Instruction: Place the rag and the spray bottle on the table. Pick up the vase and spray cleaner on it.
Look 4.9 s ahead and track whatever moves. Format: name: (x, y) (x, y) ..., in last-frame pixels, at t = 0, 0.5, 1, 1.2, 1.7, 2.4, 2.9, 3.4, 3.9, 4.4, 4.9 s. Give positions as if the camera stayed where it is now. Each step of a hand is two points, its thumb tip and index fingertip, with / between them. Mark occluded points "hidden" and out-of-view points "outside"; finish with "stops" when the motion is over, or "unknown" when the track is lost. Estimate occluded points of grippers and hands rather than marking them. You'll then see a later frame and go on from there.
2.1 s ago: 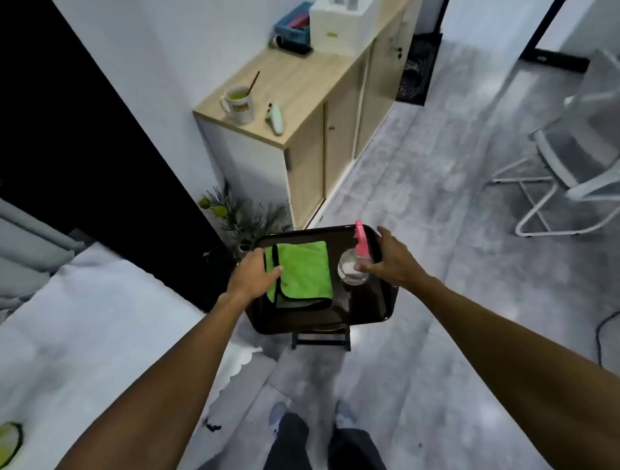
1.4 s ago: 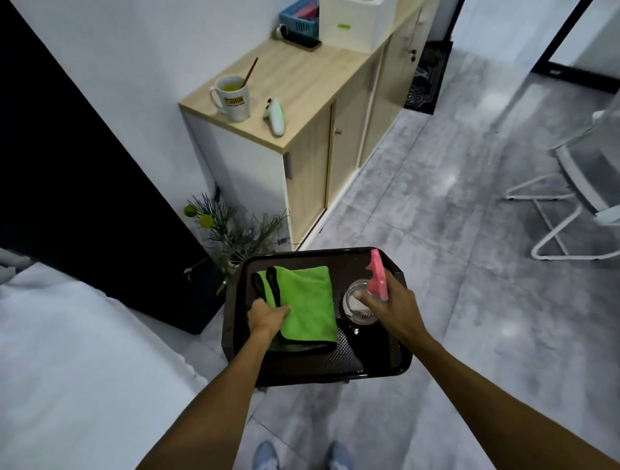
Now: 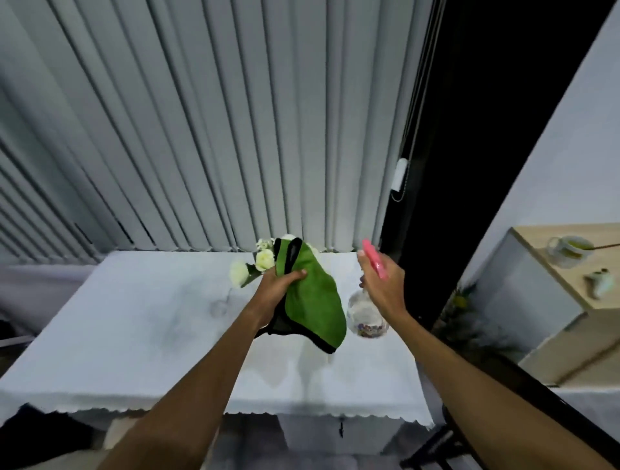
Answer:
green rag with black trim: (308, 298) (275, 333) (356, 311) (359, 312) (341, 326) (302, 323) stops
clear spray bottle with pink trigger: (368, 305) (320, 323) (403, 306) (401, 305) (376, 319) (375, 322) (377, 328) (377, 331) (358, 295) (283, 232) (278, 245)
blue-patterned white vase with white roses: (269, 266) (269, 266) (269, 266) (269, 266) (269, 266) (269, 266) (280, 295) (281, 284) (282, 240) (252, 210) (248, 203)
left hand: (306, 272)/(306, 266) (282, 315)/(285, 310) (353, 313)/(354, 303) (352, 316)/(354, 308) (327, 336)/(316, 329) (297, 322)/(277, 324) (285, 285)/(280, 273) (289, 260)/(281, 254) (282, 202)/(282, 199) (253, 161)/(252, 167) (241, 151)/(244, 157)
right hand: (360, 250)/(357, 249) (317, 276)/(320, 278) (402, 264)/(403, 279) (397, 269)/(398, 283) (370, 285)/(373, 298) (376, 305)/(377, 306) (367, 329)/(382, 297) (367, 331)/(382, 303) (359, 269)/(360, 269) (280, 170)/(277, 159) (262, 169)/(257, 182)

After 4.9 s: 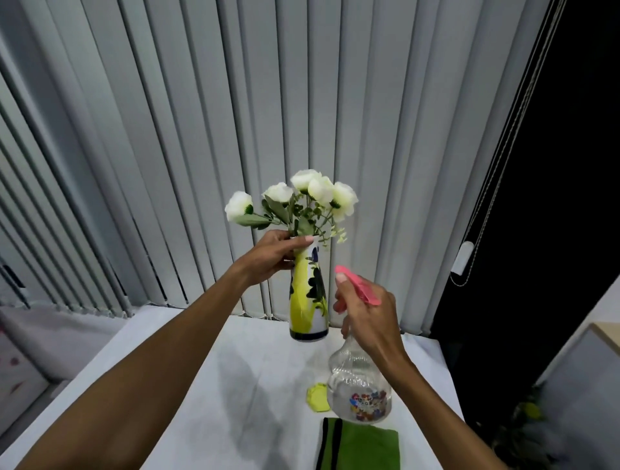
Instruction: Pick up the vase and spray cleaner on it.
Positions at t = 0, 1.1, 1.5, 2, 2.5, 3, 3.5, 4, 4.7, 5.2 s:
clear spray bottle with pink trigger: (358, 368) (364, 360) (367, 371) (369, 406) (370, 382) (381, 338) (391, 362) (400, 394) (396, 366) (420, 412)
blue-patterned white vase with white roses: (307, 289) (307, 278) (307, 271) (306, 262) (310, 261) (307, 265) (309, 252) (316, 247) (337, 287) (349, 354)
left hand: (313, 241)/(314, 245) (317, 229)/(317, 235) (318, 222)/(316, 228) (315, 213)/(311, 221) (317, 217)/(322, 217) (317, 217)/(333, 218) (315, 195)/(336, 198) (324, 189)/(340, 191) (358, 248)/(350, 240) (358, 319)/(351, 310)
right hand: (344, 272)/(333, 281) (342, 264)/(339, 291) (345, 272)/(339, 297) (339, 309)/(334, 321) (349, 285)/(338, 302) (349, 233)/(346, 267) (354, 252)/(348, 280) (359, 283)/(354, 312) (398, 290)/(393, 288) (421, 359)/(421, 365)

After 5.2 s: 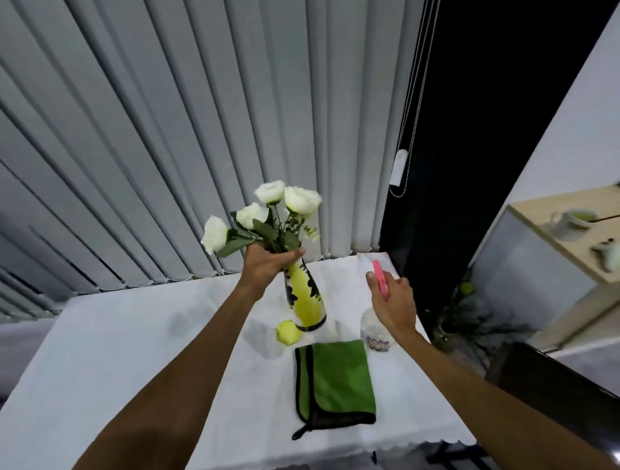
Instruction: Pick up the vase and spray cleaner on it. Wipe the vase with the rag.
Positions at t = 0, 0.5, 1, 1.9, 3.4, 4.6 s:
green rag with black trim: (335, 384) (335, 384) (335, 384) (335, 384) (330, 383) (279, 198)
clear spray bottle with pink trigger: (377, 320) (386, 335) stops
blue-patterned white vase with white roses: (301, 289) (290, 310) (302, 300) (308, 288) (262, 299) (246, 248)
left hand: (303, 253)/(295, 245) (284, 275)/(278, 268) (293, 261)/(288, 255) (312, 243)/(314, 238) (266, 255)/(272, 256) (244, 180)/(258, 189)
right hand: (370, 274)/(372, 279) (377, 306)/(387, 312) (375, 335)/(390, 331) (324, 318)/(304, 325) (338, 374)/(353, 379) (263, 199)/(258, 199)

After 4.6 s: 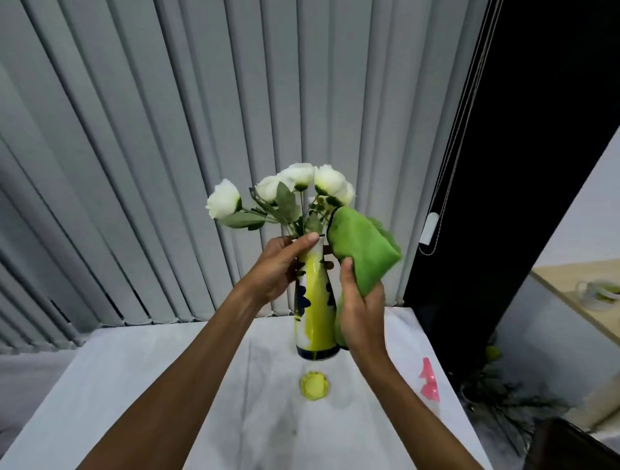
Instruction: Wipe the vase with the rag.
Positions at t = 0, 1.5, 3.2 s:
green rag with black trim: (360, 257) (365, 273) (423, 305)
blue-patterned white vase with white roses: (314, 298) (321, 287) (323, 279)
left hand: (320, 236)/(327, 244) (328, 225)/(336, 233) (327, 221)/(337, 224)
right hand: (344, 256)/(335, 255) (355, 270)/(345, 263) (438, 285)/(417, 269)

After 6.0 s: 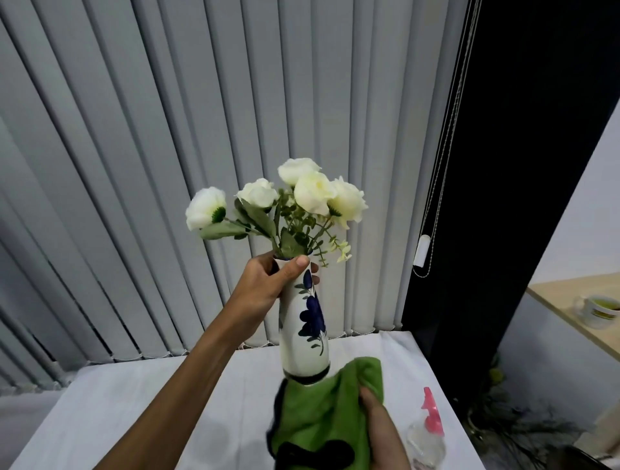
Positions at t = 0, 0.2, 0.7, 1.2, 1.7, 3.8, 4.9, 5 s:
green rag with black trim: (325, 419) (395, 376) (340, 310) (345, 324) (358, 319) (311, 395) (353, 339) (355, 338)
blue-patterned white vase with white roses: (302, 318) (299, 322) (314, 321) (312, 316) (321, 310) (334, 302) (327, 306) (330, 308)
left hand: (305, 258)/(310, 259) (300, 260)/(308, 259) (332, 258)/(334, 258) (338, 255)/(339, 259) (337, 252)/(340, 254) (337, 244)/(344, 243) (348, 250)/(347, 244) (348, 252)/(350, 246)
right hand: (347, 374)/(325, 380) (425, 342)/(403, 344) (344, 264)/(321, 268) (332, 309)/(333, 289) (343, 311)/(345, 285) (349, 317)/(319, 323) (318, 306)/(323, 273) (323, 309)/(321, 284)

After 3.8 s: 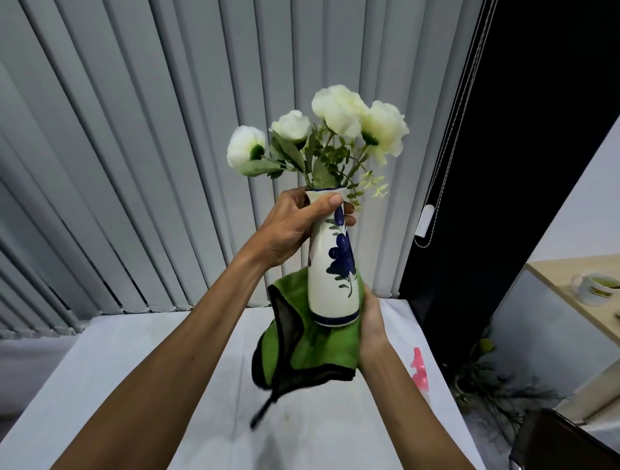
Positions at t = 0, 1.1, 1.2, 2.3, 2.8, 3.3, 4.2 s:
green rag with black trim: (305, 341) (347, 291) (349, 290) (335, 314) (325, 324) (316, 335) (353, 282)
left hand: (337, 199)/(345, 200) (347, 204)/(348, 200) (347, 206)/(350, 202) (347, 190)/(343, 190) unknown
right hand: (346, 273)/(316, 277) (315, 257)/(322, 229) (320, 260)/(320, 239) (345, 267)/(340, 260) unknown

